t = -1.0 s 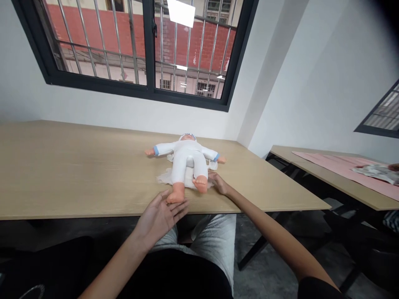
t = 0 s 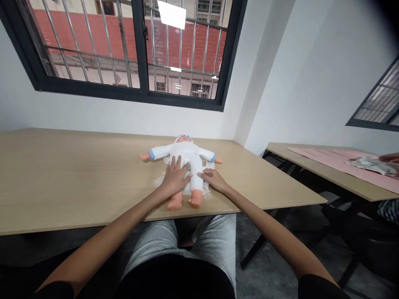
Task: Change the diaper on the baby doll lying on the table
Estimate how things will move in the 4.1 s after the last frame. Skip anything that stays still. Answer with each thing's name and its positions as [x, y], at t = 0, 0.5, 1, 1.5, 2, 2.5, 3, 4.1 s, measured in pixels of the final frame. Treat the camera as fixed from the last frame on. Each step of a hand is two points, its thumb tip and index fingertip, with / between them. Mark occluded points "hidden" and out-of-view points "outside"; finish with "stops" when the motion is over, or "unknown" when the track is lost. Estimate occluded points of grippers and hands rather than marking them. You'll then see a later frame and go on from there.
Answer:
left hand: [192, 174]/[189, 163] [189, 177]/[188, 172] [190, 176]/[184, 174] [191, 170]/[180, 176] [187, 166]/[177, 173] [182, 156]/[180, 164] [182, 159]/[183, 156] [182, 160]/[188, 157]
right hand: [199, 174]/[206, 180] [199, 174]/[204, 181] [199, 172]/[193, 166] [198, 170]/[196, 174] [191, 165]/[200, 175] [191, 164]/[199, 171] [190, 165]/[191, 159] [192, 163]/[188, 157]

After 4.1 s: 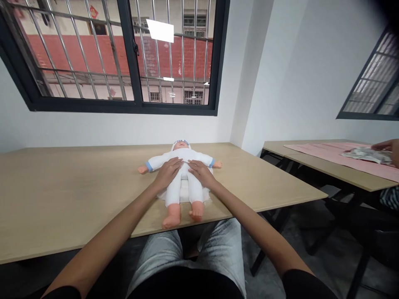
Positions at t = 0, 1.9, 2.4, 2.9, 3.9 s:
left hand: [180, 168]/[185, 164] [172, 176]/[178, 175] [174, 173]/[178, 173] [175, 178]/[179, 178] [171, 183]/[182, 179]
right hand: [190, 170]/[186, 164] [197, 174]/[190, 174] [198, 171]/[191, 168] [197, 178]/[192, 176] [199, 187]/[189, 182]

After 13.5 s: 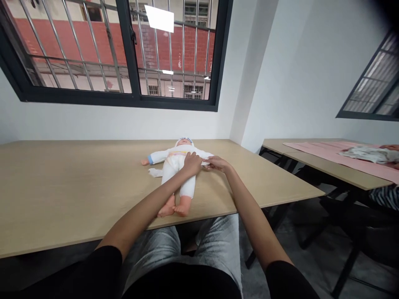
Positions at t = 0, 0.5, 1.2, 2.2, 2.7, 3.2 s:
left hand: [202, 166]/[199, 166] [199, 158]/[196, 160] [202, 160]/[200, 161] [200, 158]/[199, 161] [200, 158]/[199, 158] [203, 160]/[203, 159]

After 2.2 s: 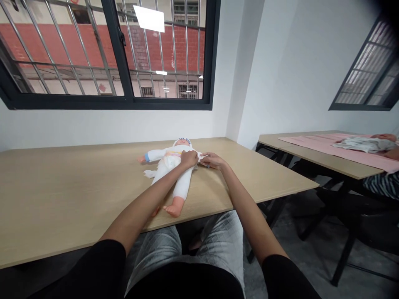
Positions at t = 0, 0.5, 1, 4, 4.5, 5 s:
left hand: [196, 157]/[195, 160] [196, 157]/[195, 156] [199, 159]/[198, 158] [206, 174]/[205, 175] [216, 166]/[213, 166] unknown
right hand: [201, 161]/[199, 157] [201, 159]/[200, 157] [202, 159]/[203, 157] [198, 140]/[198, 141] [215, 140]/[213, 145] [206, 150]/[204, 156]

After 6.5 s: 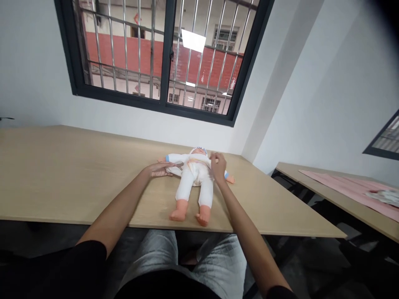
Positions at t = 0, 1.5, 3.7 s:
left hand: [174, 165]/[177, 164] [170, 162]/[173, 154] [192, 162]/[192, 162]
right hand: [211, 155]/[207, 159] [183, 158]/[184, 154] unknown

